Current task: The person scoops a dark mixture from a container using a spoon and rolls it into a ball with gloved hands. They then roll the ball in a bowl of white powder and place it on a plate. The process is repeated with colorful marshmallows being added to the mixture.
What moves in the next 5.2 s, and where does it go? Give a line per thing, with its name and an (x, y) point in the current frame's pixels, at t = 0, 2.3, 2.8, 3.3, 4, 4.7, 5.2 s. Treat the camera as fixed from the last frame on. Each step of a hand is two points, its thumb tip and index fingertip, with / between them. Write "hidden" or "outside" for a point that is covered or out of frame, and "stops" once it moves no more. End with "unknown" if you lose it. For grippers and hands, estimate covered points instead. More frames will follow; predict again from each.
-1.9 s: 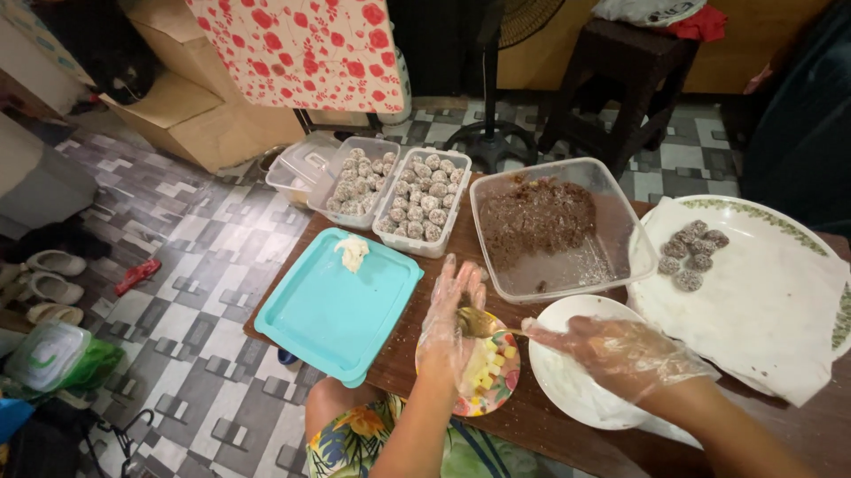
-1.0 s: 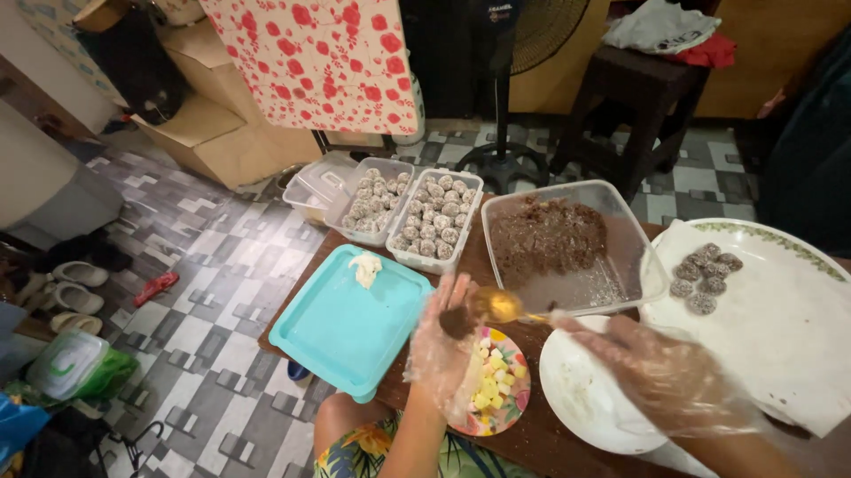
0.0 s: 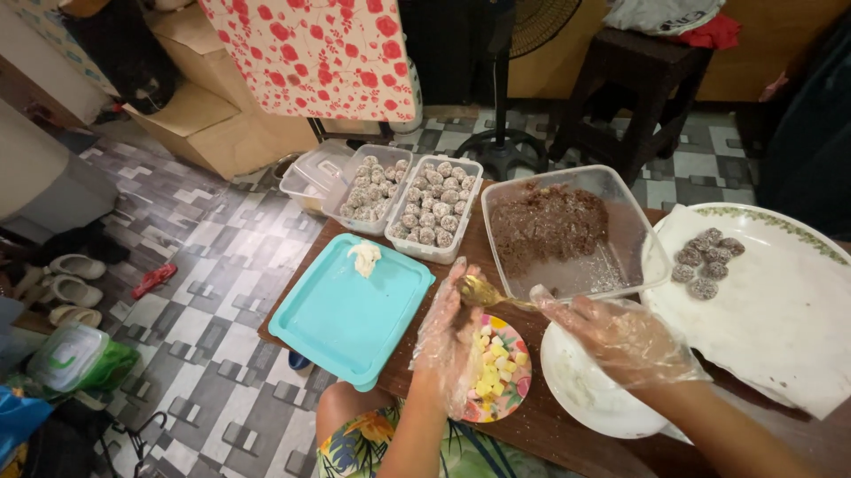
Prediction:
gold metal spoon: (509, 301) (484, 309) (477, 334) (471, 351) (495, 340) (500, 340) (500, 334)
lump of dark chocolate mixture: (464, 304) (442, 300) (440, 314) (431, 318) (441, 322) (450, 335) (446, 333)
left hand: (460, 293)/(462, 268) (390, 292)/(422, 260) (406, 305)/(419, 278) (395, 306)/(409, 280) (412, 294)/(434, 268) (458, 303)/(449, 276) (437, 303)/(448, 272)
right hand: (602, 322)/(546, 297) (590, 336)/(537, 304) (551, 356)/(509, 335) (535, 373)/(515, 354) (632, 383)/(546, 336) (588, 338)/(541, 330) (580, 327)/(537, 327)

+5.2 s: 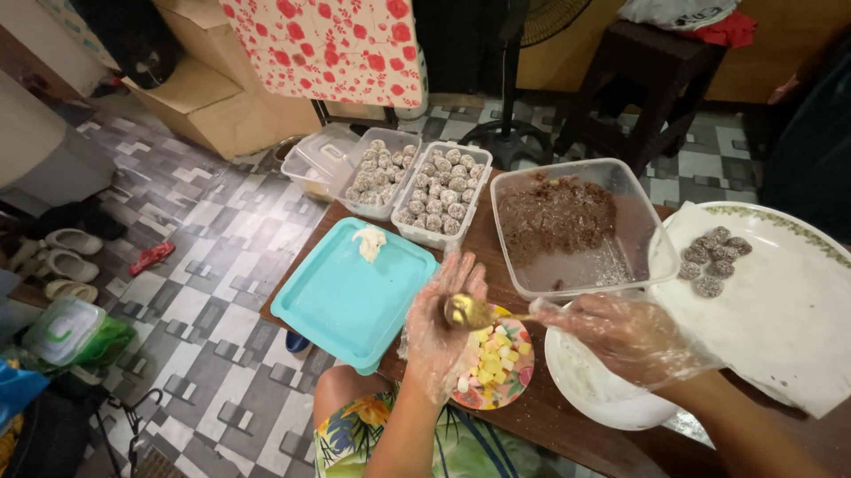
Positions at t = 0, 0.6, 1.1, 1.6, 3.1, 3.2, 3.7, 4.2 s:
gold metal spoon: (505, 316) (501, 296) (503, 293) (501, 297) (506, 295) stops
left hand: (444, 283)/(455, 254) (441, 280)/(472, 261) (441, 273)/(479, 261) (439, 275)/(476, 265) (460, 273)/(469, 277) (461, 272)/(471, 273) (461, 286)/(469, 288) (459, 287)/(465, 281)
right hand: (585, 312)/(544, 309) (586, 302)/(560, 290) (594, 292)/(556, 295) (597, 279)/(599, 269) (558, 312)/(542, 301) (559, 311)/(543, 301) (557, 313)/(555, 305) (560, 289)/(538, 281)

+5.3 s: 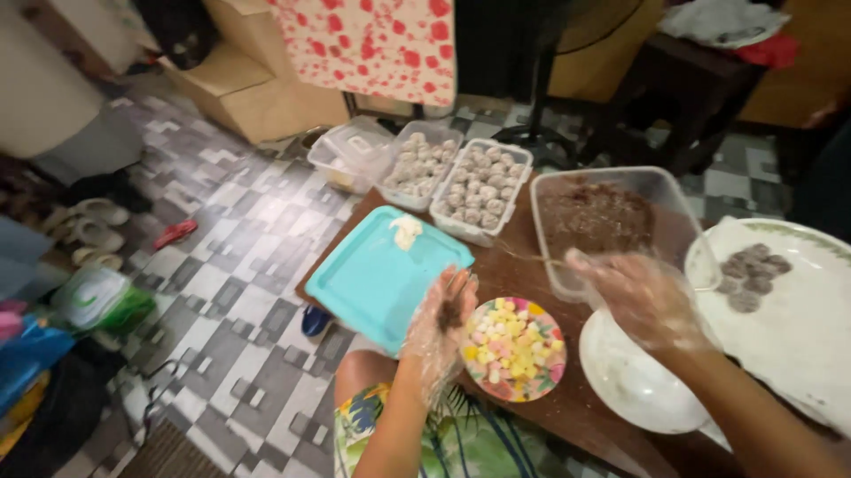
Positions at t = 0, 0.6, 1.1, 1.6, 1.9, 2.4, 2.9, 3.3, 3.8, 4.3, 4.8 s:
gold metal spoon: (539, 259) (421, 277) (437, 280) stops
lump of dark chocolate mixture: (448, 315) (414, 323) (417, 332) (435, 326) (445, 329) (466, 324) (446, 332) (428, 339) (406, 348) (433, 352) (433, 351)
left hand: (438, 284)/(450, 273) (400, 297)/(405, 278) (401, 299)/(420, 274) (403, 289)/(442, 268) (413, 288)/(452, 268) (433, 295)/(469, 282) (430, 297)/(464, 268) (431, 294)/(475, 293) (371, 316)/(413, 297) (403, 316)/(445, 302) (400, 318)/(444, 302)
right hand: (595, 286)/(573, 262) (425, 287)/(397, 259) (438, 364)/(417, 333) (440, 375)/(420, 318) (440, 383)/(429, 323) (451, 354)/(455, 288) (439, 380)/(434, 304) (459, 347)/(453, 297) (534, 352)/(518, 324) (511, 342)/(503, 337) (510, 386)/(510, 340)

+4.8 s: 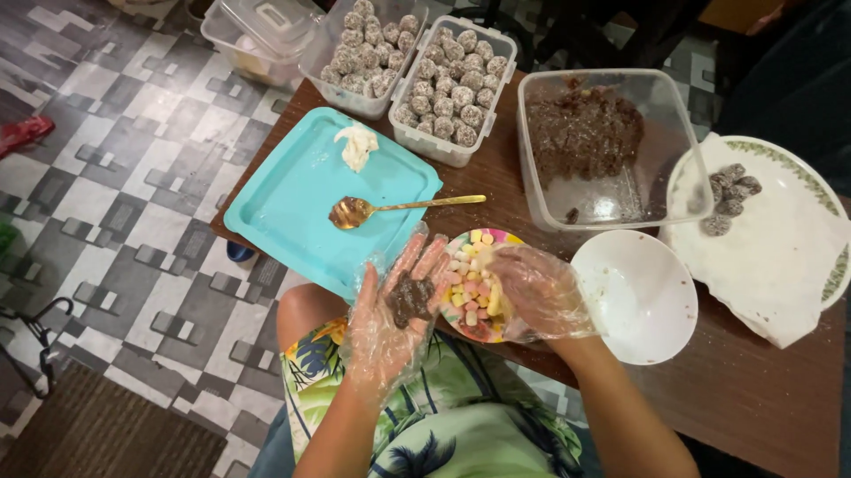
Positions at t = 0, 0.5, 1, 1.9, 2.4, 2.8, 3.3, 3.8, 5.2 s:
lump of dark chocolate mixture: (410, 299) (416, 300) (436, 310) (443, 298) (445, 300) (458, 308) (439, 310) (448, 313) (473, 299)
small pale pink marshmallow: hidden hidden hidden hidden (447, 294) (457, 303) (453, 305) (450, 307) (472, 301)
left hand: (368, 261)/(419, 238) (376, 259)/(427, 237) (395, 257)/(448, 244) (406, 259)/(431, 237) (407, 259)/(454, 230) (411, 259)/(461, 254) (439, 279)/(430, 235) (457, 295)/(427, 234) (469, 281)/(452, 222)
right hand: (490, 327)/(488, 276) (479, 286)/(474, 276) (457, 303)/(450, 291) (449, 331)/(448, 310) (451, 295)/(454, 277) (448, 310)/(451, 279) (468, 312)/(460, 301) (464, 291)/(463, 270) (494, 292)/(488, 271)

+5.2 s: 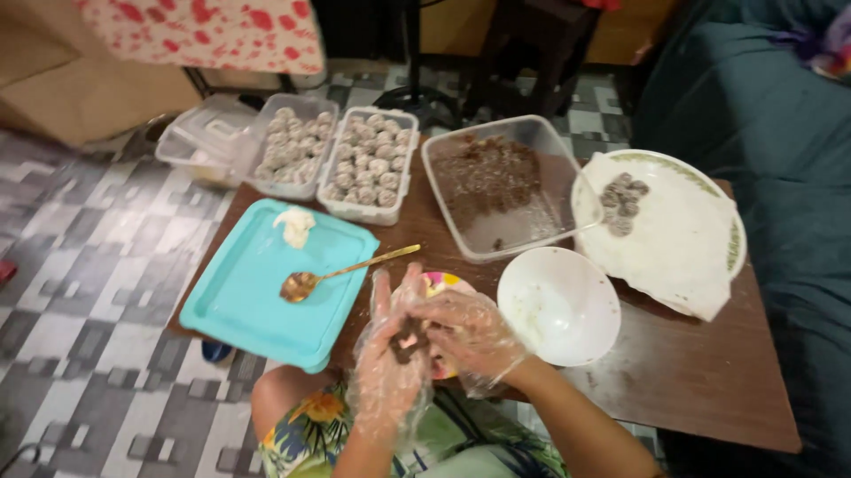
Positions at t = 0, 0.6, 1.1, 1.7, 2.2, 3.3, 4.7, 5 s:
lump of dark chocolate mixture: (408, 340) (409, 341) (408, 348) (394, 341) hidden hidden (427, 321) (428, 325)
left hand: (401, 324)/(381, 276) (405, 316)/(375, 273) (386, 305)/(406, 281) (359, 315)/(379, 289) (362, 319)/(370, 288) (422, 347)/(425, 333) (413, 335)/(409, 307) (424, 346)/(413, 321)
right hand: (424, 329)/(412, 311) (419, 356)/(410, 314) (414, 351)/(408, 324) (409, 351)/(402, 340) (409, 346)/(392, 340) (421, 327)/(414, 303) (423, 344)/(419, 307) (430, 340)/(426, 314)

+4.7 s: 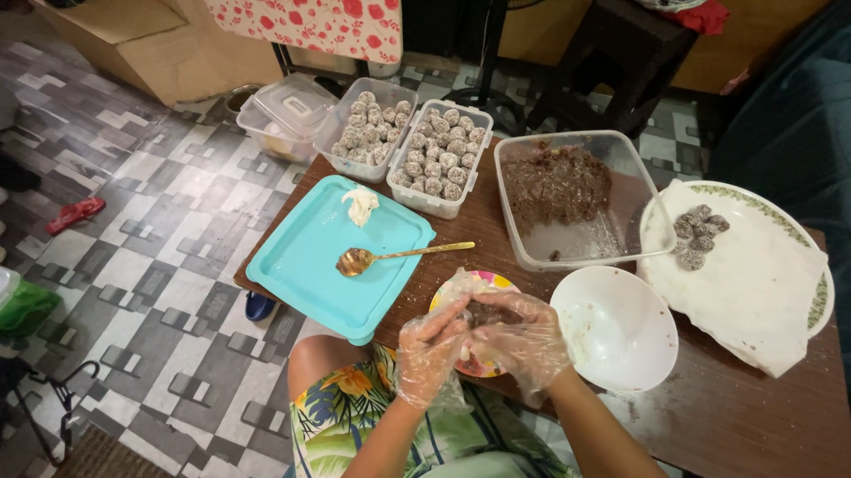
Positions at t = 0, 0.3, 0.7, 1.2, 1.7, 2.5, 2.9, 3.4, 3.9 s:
lump of dark chocolate mixture: (481, 315) (481, 319) (473, 315) (471, 321) (473, 307) (471, 314) (472, 310) (461, 311) (451, 311)
left hand: (465, 326)/(465, 299) (473, 339)/(466, 313) (471, 335)/(463, 309) (476, 340)/(469, 312) (469, 321)/(458, 307) (462, 319)/(455, 315) (467, 318)/(457, 309) (441, 284)/(450, 257) (439, 294)/(442, 261)
right hand: (475, 336)/(477, 299) (481, 334)/(480, 308) (481, 331)/(476, 308) (478, 330)/(475, 313) (485, 321)/(485, 291) (479, 319)/(477, 302) (479, 323)/(477, 298) (452, 339)/(439, 297) (494, 283)/(474, 272)

